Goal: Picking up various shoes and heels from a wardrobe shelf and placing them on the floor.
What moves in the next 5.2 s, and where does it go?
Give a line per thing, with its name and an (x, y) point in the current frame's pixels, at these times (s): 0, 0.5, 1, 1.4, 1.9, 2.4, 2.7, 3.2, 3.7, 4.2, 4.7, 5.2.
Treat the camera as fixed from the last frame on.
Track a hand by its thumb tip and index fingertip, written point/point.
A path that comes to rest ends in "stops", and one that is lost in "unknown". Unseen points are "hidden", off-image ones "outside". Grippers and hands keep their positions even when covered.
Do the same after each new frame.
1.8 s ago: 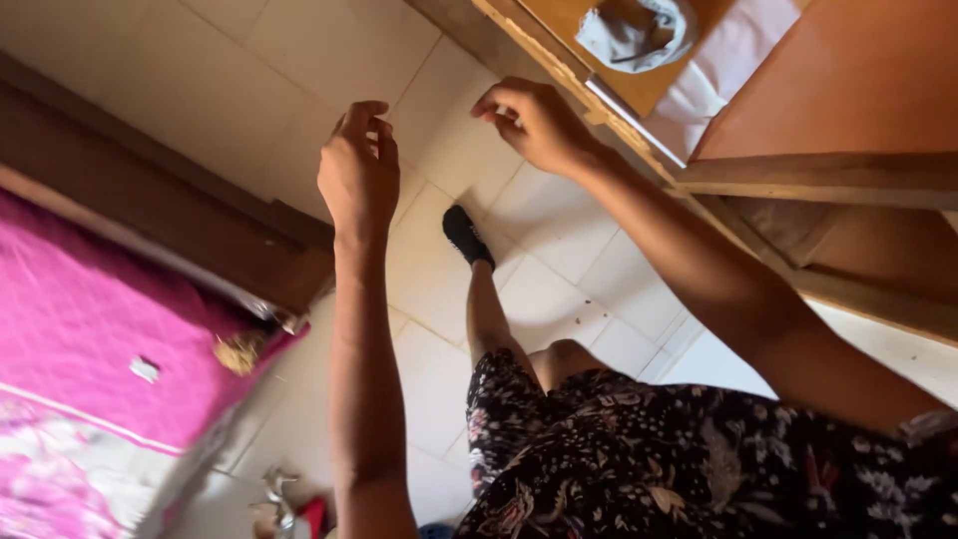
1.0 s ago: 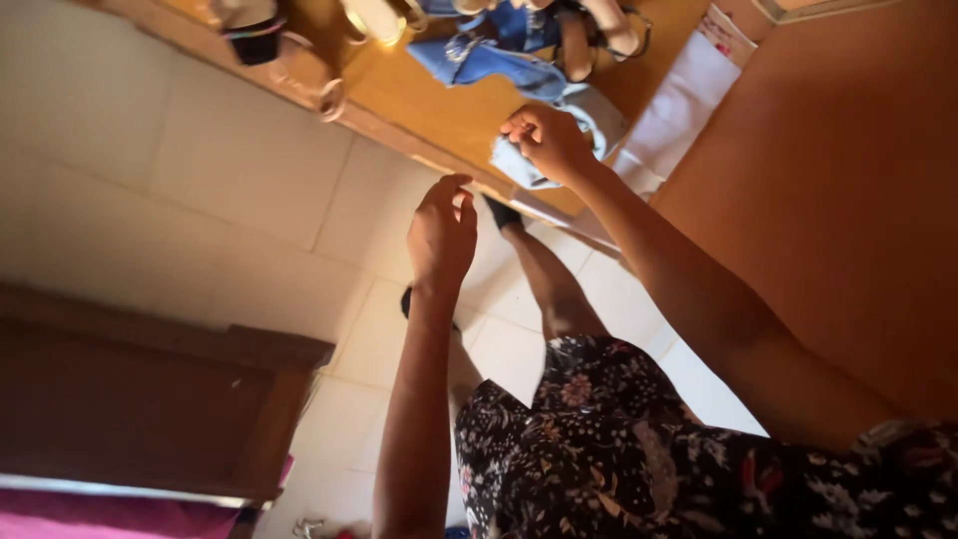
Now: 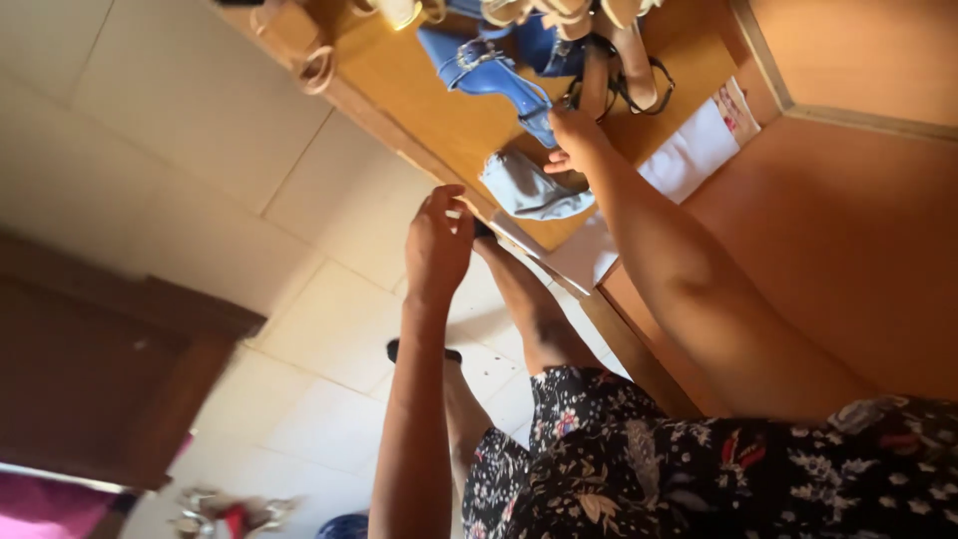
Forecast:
blue slingback heel with jeweled buckle: (491, 78) (390, 272) outside outside outside outside outside outside outside stops
white pointed slingback heel: hidden hidden (248, 529) (248, 529) (248, 529) (248, 529) (248, 529) (248, 529) (245, 516) (253, 508) (264, 517) (302, 496)
white pointed slingback heel: hidden hidden hidden hidden (177, 538) (177, 538) (177, 538) (177, 538) (177, 538) (176, 526) outside (266, 523)
left hand: (465, 208)/(460, 188) (341, 386)/(330, 370) outside outside outside outside outside (224, 531)/(226, 527) (241, 513)/(249, 512) (240, 523)/(261, 513) (246, 533)/(256, 525) (278, 518)/(298, 508)
right hand: (549, 115)/(549, 121) (416, 279)/(427, 281) outside outside outside outside outside outside (159, 526)/(162, 524) (178, 503)/(184, 499) outside (243, 506)/(254, 504)

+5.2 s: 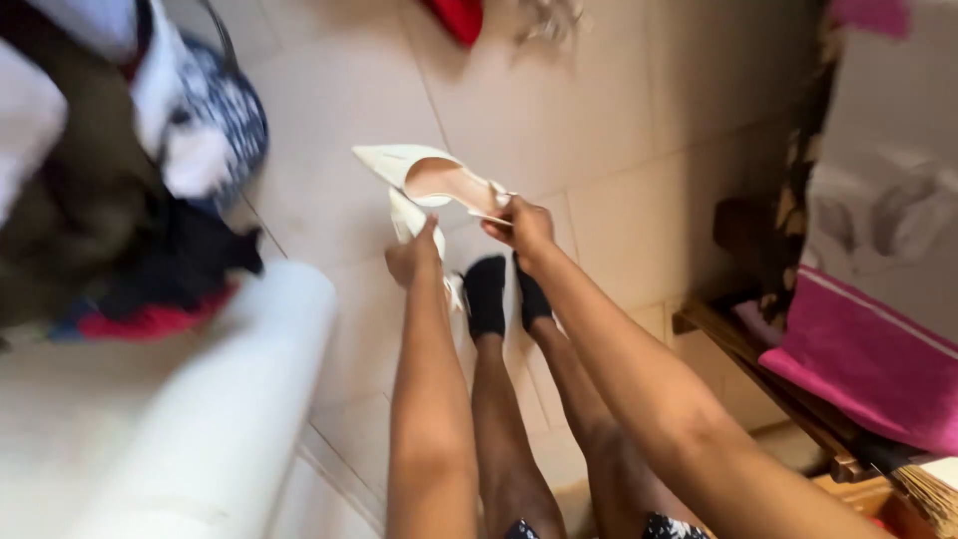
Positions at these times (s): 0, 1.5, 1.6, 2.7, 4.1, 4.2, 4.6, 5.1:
white pointed slingback heel: (419, 232) (440, 241) stops
white pointed slingback heel: (437, 180) (503, 228) stops
left hand: (433, 208)/(419, 239) outside outside outside outside outside outside outside
right hand: (513, 189)/(498, 202) outside outside outside outside outside outside outside

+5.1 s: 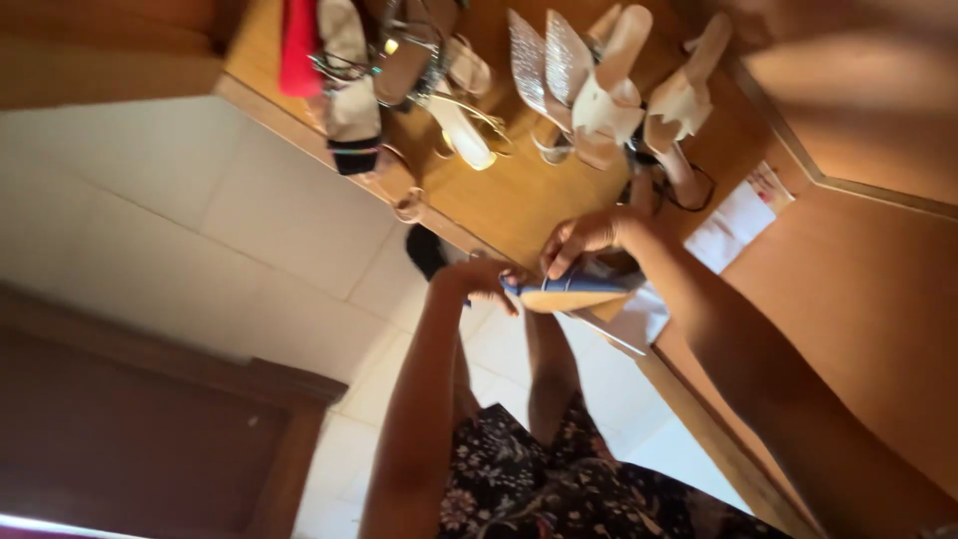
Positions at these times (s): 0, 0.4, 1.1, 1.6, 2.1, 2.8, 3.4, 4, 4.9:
blue slingback heel with jeweled buckle: (569, 289) (491, 323) (383, 416) outside outside outside outside outside outside
left hand: (513, 317)/(520, 271) (473, 376)/(468, 338) (433, 400)/(421, 392) outside outside outside outside outside outside
right hand: (553, 275)/(547, 280) (491, 242)/(467, 261) (460, 433)/(456, 407) outside outside outside outside outside outside

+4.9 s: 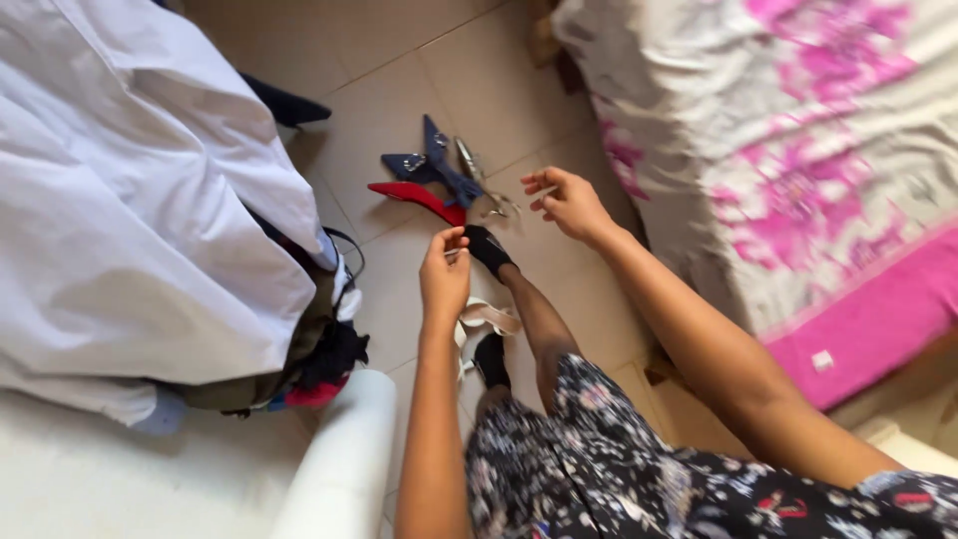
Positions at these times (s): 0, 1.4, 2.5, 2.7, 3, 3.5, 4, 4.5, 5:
left hand: (463, 253)/(460, 232) outside outside outside outside outside outside outside outside
right hand: (547, 202)/(526, 182) outside outside outside outside outside outside outside outside

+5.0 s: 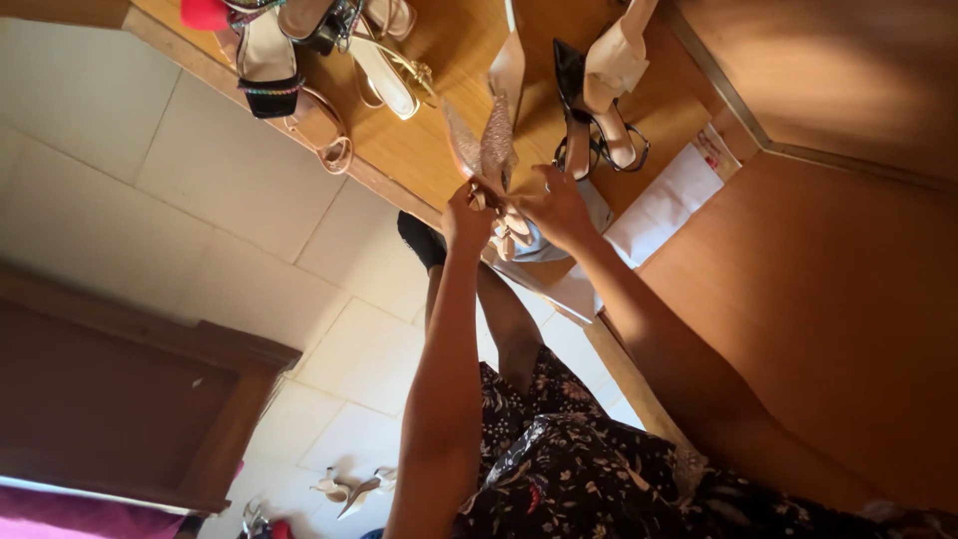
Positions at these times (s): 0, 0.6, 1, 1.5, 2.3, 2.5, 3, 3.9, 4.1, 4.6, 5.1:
glittery pointed heel: (467, 156) (440, 145) (423, 176) stops
glittery pointed heel: (497, 153) (479, 101) (511, 90) (477, 129) stops
silver pointed slingback with bow: hidden hidden (447, 48) (381, 200) outside outside outside outside outside outside outside
left hand: (492, 209)/(469, 184) (459, 185)/(454, 142) (450, 113)/(424, 63) (390, 245)/(395, 215) outside outside outside outside outside outside outside
right hand: (519, 199)/(537, 170) (533, 168)/(530, 165) (517, 102)/(514, 96) (438, 214)/(439, 190) outside outside outside outside outside outside outside

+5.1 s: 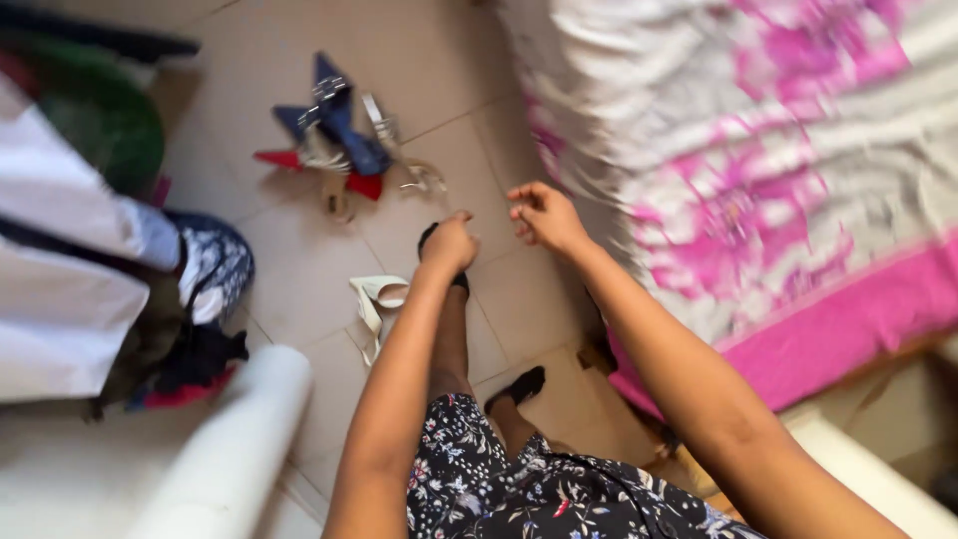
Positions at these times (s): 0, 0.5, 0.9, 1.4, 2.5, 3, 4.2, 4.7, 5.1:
red pointed pump: hidden (798, 513) (798, 513) (798, 513) (798, 513) (802, 516) outside (674, 523) (576, 508)
left hand: (472, 237)/(465, 213) (766, 398)/(780, 377) outside outside outside (794, 524)/(801, 514) outside outside outside/(536, 538)
right hand: (521, 212)/(512, 200) (804, 400)/(808, 381) outside outside outside outside outside outside (637, 530)/(624, 510)

